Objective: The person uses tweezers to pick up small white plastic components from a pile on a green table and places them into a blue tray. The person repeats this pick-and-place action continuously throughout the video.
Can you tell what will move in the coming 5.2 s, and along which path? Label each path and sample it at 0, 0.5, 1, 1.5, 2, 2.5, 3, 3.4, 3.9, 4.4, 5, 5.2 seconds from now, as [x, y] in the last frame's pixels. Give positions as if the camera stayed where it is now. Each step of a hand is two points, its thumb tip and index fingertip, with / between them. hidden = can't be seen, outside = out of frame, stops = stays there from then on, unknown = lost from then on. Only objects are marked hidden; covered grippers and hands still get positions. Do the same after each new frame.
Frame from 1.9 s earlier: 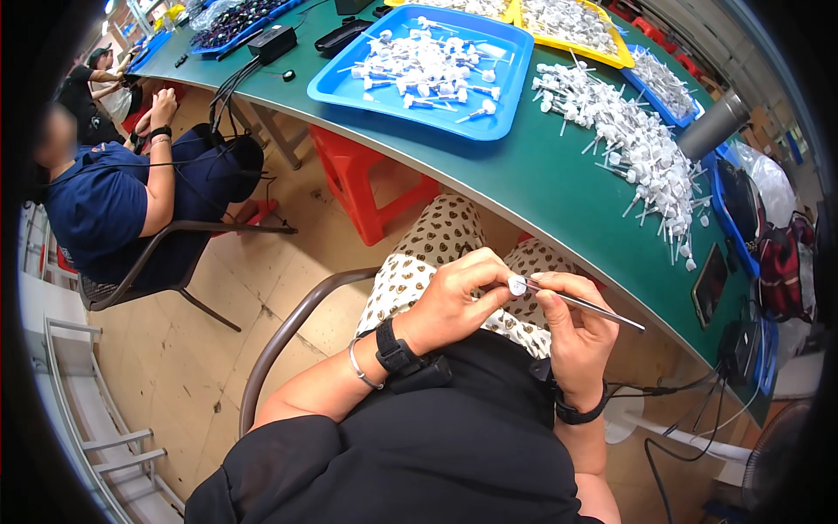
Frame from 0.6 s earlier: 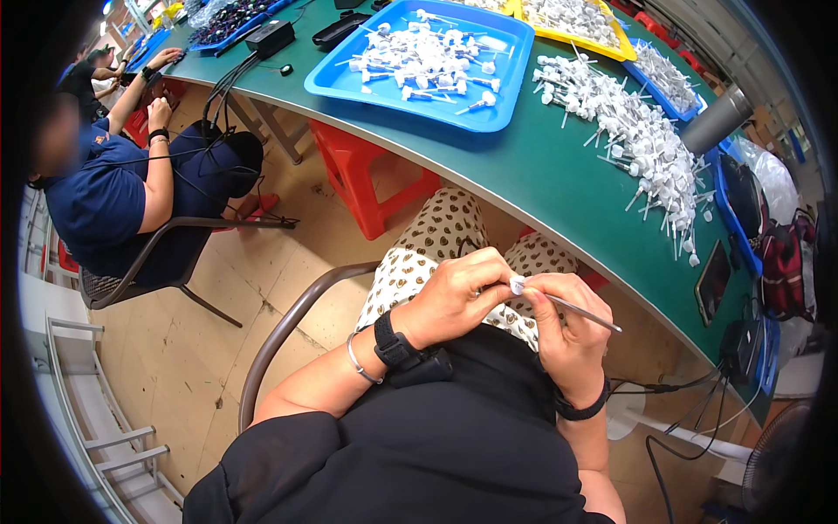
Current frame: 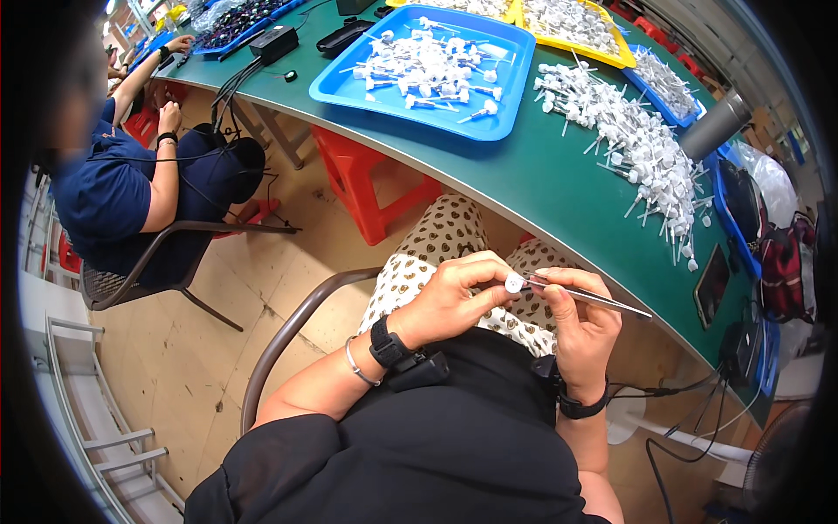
metal tweezers: [588, 297] [626, 291] [653, 288] [668, 287] [661, 289] [595, 290] [584, 288] [583, 296] [580, 298] [581, 294] stops
white plastic component with stem: [515, 282] [503, 210] hidden hidden hidden [564, 138] stops
white plastic component with stem: hidden hidden hidden hidden [587, 128] [504, 262] [509, 262] [514, 273] [514, 276] stops
left hand: [516, 292]/[522, 286] [494, 214]/[501, 205] [547, 116]/[550, 102] [576, 114]/[576, 109] [592, 140]/[589, 124] [519, 275]/[521, 249] [512, 269]/[514, 253] [516, 277]/[518, 269] [513, 283]/[519, 273] [515, 291]/[519, 283] [510, 285]/[515, 275] [510, 286]/[515, 275]
right hand: [547, 288]/[550, 274] [597, 279]/[596, 266] [632, 273]/[631, 260] [655, 274]/[647, 259] [647, 280]/[641, 262] [573, 283]/[566, 264] [563, 280]/[558, 263] [545, 288]/[547, 272] [540, 291]/[542, 278] [539, 288]/[537, 279] [544, 285]/[543, 274] [548, 283]/[545, 273]

